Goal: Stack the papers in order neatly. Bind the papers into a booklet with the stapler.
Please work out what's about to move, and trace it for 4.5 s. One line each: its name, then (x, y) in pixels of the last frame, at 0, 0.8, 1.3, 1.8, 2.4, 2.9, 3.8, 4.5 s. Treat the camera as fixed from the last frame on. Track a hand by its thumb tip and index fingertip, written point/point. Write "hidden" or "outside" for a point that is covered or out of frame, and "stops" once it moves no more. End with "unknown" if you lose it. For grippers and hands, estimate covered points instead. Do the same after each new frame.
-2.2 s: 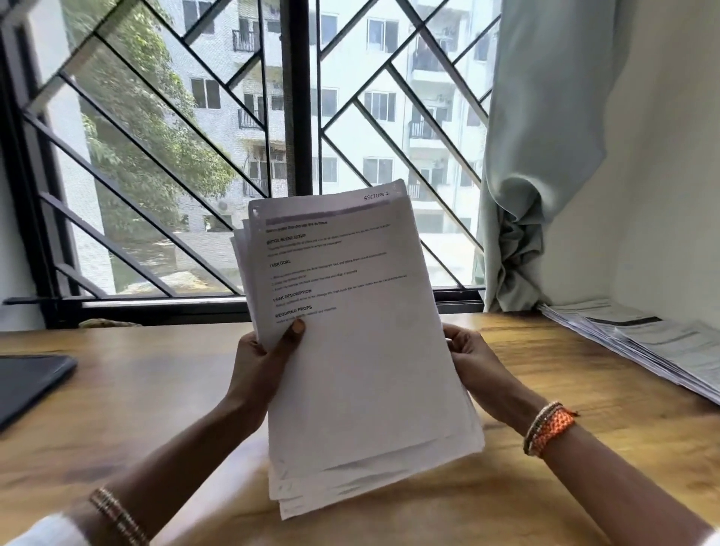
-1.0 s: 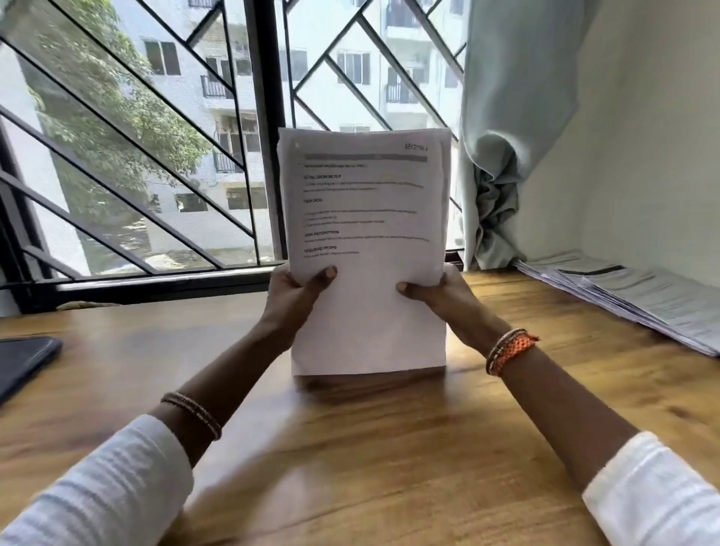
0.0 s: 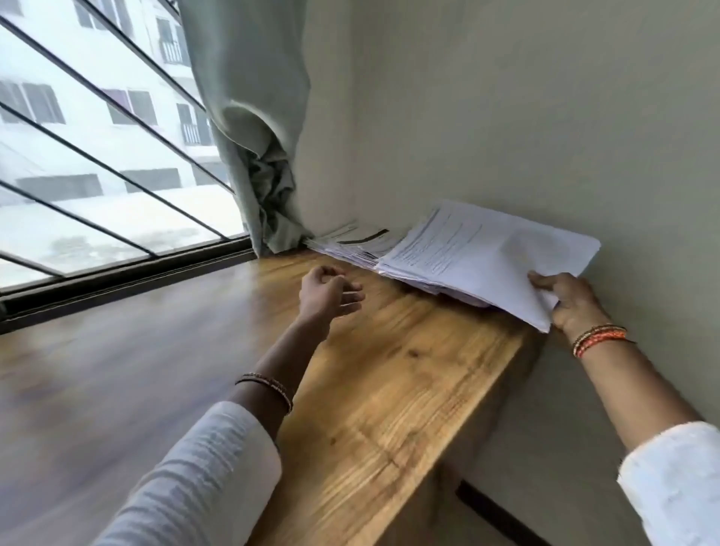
paper set with grey header: (495, 257) (459, 267) (452, 245) (222, 342) outside outside outside outside
left hand: (340, 285)/(344, 277) (345, 303)/(359, 302) (352, 263)/(357, 276) (185, 347)/(198, 328) outside outside unknown
right hand: (527, 278)/(529, 264) (511, 285)/(547, 278) (493, 275)/(493, 251) (300, 293)/(294, 301) outside outside unknown

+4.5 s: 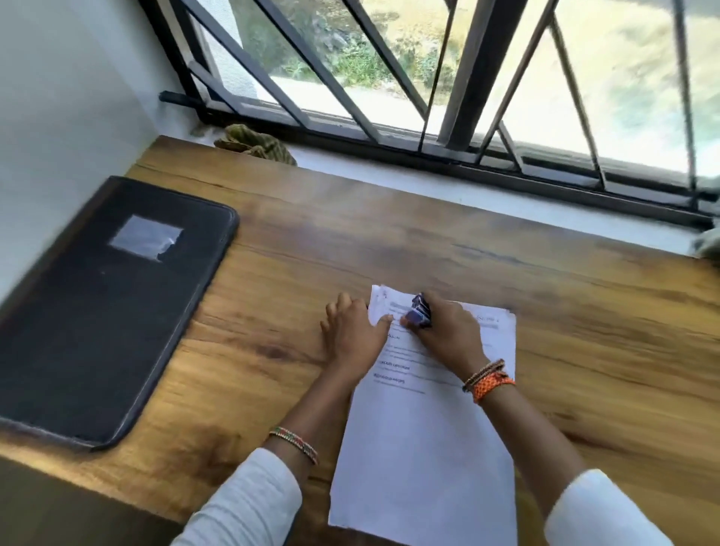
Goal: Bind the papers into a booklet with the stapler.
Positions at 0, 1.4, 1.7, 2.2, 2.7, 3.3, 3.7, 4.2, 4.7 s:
paper set with grey header: (428, 417) (425, 427) (428, 426) (425, 430) (424, 433) (428, 439) (427, 433) (421, 441) (420, 431)
small blue and silver stapler: (420, 312) (419, 298) (432, 278) (421, 291) (413, 312) (410, 313) (412, 316) (406, 320) (480, 318)
left hand: (389, 311)/(365, 315) (394, 305)/(401, 301) (397, 310)/(403, 312) (394, 314)/(397, 311) (396, 314)/(397, 317) (392, 317)/(387, 328) (394, 315)/(392, 323) (387, 324)/(385, 333) (419, 327)/(401, 333)
right hand: (404, 315)/(420, 313) (404, 303)/(406, 276) (413, 278)/(434, 287) (416, 296)/(428, 299) (402, 312)/(421, 318) (402, 319)/(409, 322) (405, 319)/(405, 321) (401, 325)/(401, 326) (454, 324)/(461, 323)

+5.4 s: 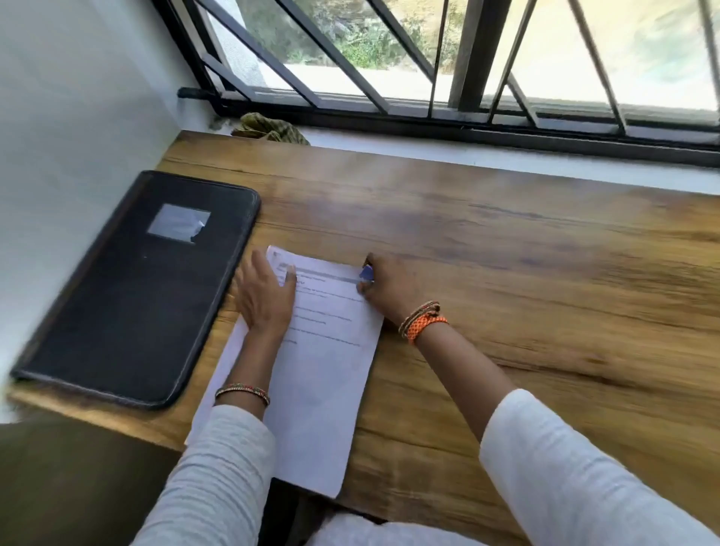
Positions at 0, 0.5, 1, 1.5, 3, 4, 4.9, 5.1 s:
paper set with grey header: (298, 360) (293, 339) stops
paper set with grey header: hidden outside outside outside (594, 262) (498, 427) stops
small blue and silver stapler: (368, 274) outside outside outside (683, 302) (526, 275) (478, 278) (481, 279)
left hand: (286, 269)/(259, 248) (693, 339)/outside outside outside (533, 207)/(547, 218) (454, 283)/(453, 282) (449, 289)/(452, 296) (451, 289)/(452, 296)
right hand: (360, 283)/(365, 272) outside outside outside (645, 292)/(652, 304) (503, 271)/(515, 258) (462, 298)/(456, 269) (465, 304)/(456, 272)

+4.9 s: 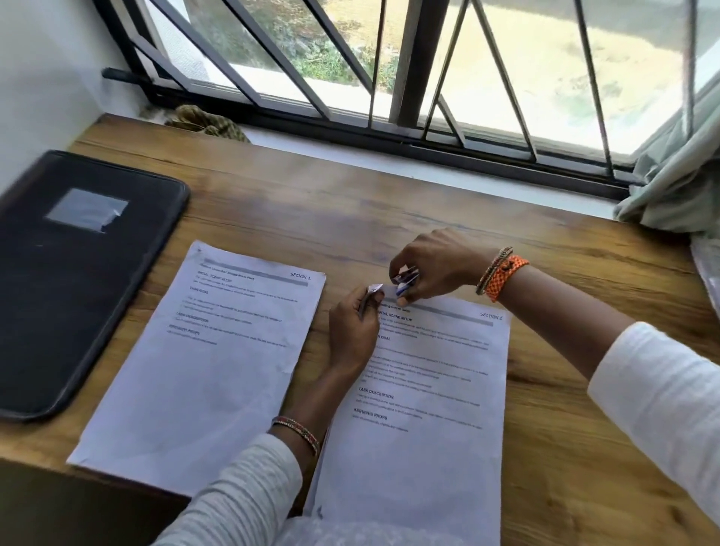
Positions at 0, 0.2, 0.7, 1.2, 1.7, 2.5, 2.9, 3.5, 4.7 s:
paper set with grey header: (416, 422) (418, 420) (419, 425) (423, 419) (327, 353) (204, 363) stops
paper set with black bands: (712, 281) (712, 281) (712, 281) (712, 281) (712, 281) (712, 281) (712, 281) outside (577, 242)
small blue and silver stapler: (406, 280) (409, 281) (386, 293) (426, 257) (433, 362) (515, 354) outside outside outside
left hand: (378, 290)/(381, 297) (380, 290)/(382, 298) (372, 295)/(375, 300) (374, 289)/(368, 306) (279, 249)/(280, 246) (374, 286)/(372, 262) (685, 348)/(676, 341) outside (632, 281)/(661, 267)
right hand: (389, 299)/(386, 271) (392, 305)/(386, 275) (383, 305)/(386, 292) (410, 268)/(415, 255) (391, 334)/(388, 344) (496, 349)/(504, 313) outside outside outside

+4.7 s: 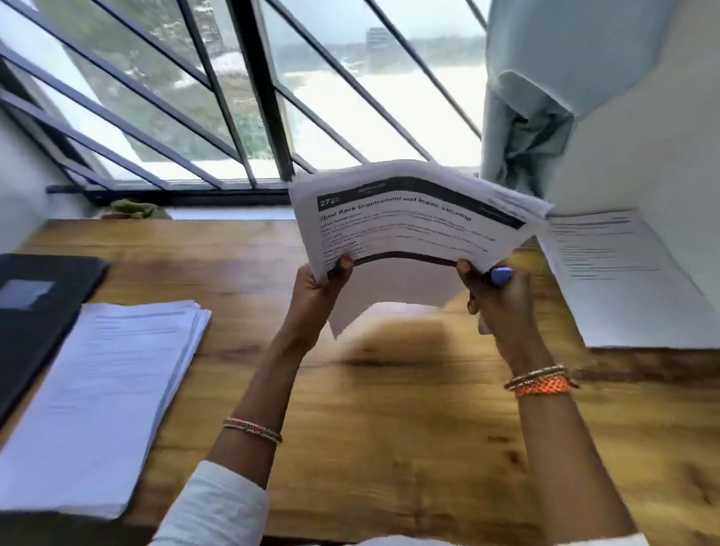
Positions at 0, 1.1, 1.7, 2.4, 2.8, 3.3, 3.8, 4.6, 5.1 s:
paper set with black bands: (405, 242) (357, 402) (356, 400) (353, 406) (356, 407) (359, 409) stops
small blue and silver stapler: (496, 284) (369, 294) (349, 289) (321, 313) (319, 315) (321, 318) (322, 317) (335, 313) (331, 314)
left hand: (352, 256)/(363, 242) (309, 335)/(312, 332) (324, 304)/(326, 309) (312, 316)/(316, 316) (310, 314)/(310, 321) stops
right hand: (461, 264)/(464, 275) (347, 297)/(365, 296) (340, 300)/(343, 281) (323, 317)/(326, 314) (323, 314)/(330, 314) (322, 315)/(318, 311) (319, 321)/(326, 315) (331, 317)/(351, 304) (349, 316)/(334, 307)

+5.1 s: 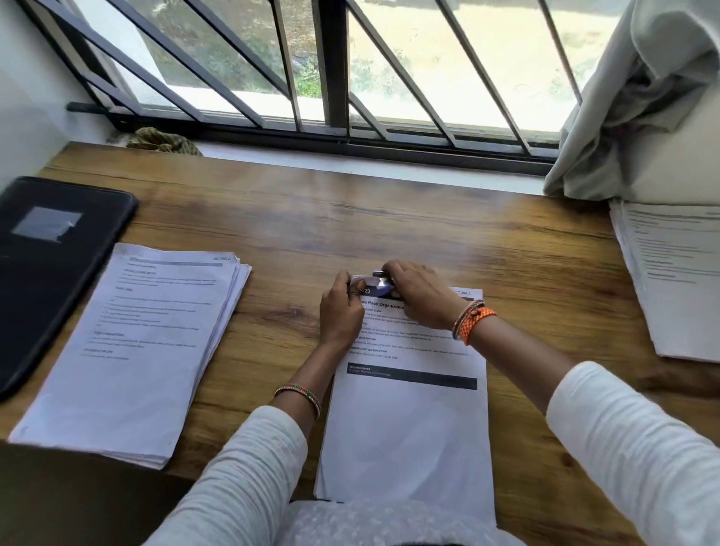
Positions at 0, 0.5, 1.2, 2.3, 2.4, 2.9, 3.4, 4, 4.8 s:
paper set with black bands: (409, 388) (412, 390) (426, 380) (434, 385) (434, 386) (431, 382) (359, 339) (188, 338) hidden
paper set with grey header: (677, 279) (677, 279) (677, 279) (677, 279) (677, 279) (677, 279) (677, 279) (707, 276) outside
small blue and silver stapler: (382, 285) (407, 250) (385, 287) (373, 303) (370, 300) (368, 294) (458, 340) (264, 323) outside
left hand: (357, 283)/(357, 291) (361, 279)/(356, 291) (374, 286)/(366, 292) (361, 296)/(356, 300) (359, 295)/(358, 302) (349, 290)/(348, 300) (286, 283)/(291, 279) (153, 290)/(135, 274) (640, 226)/(625, 243)
right hand: (402, 289)/(386, 278) (400, 260)/(401, 253) (380, 287)/(381, 278) (366, 310)/(369, 292) (363, 308)/(369, 296) (366, 298)/(359, 288) (412, 333)/(407, 329) (230, 330)/(258, 346) (702, 308)/outside

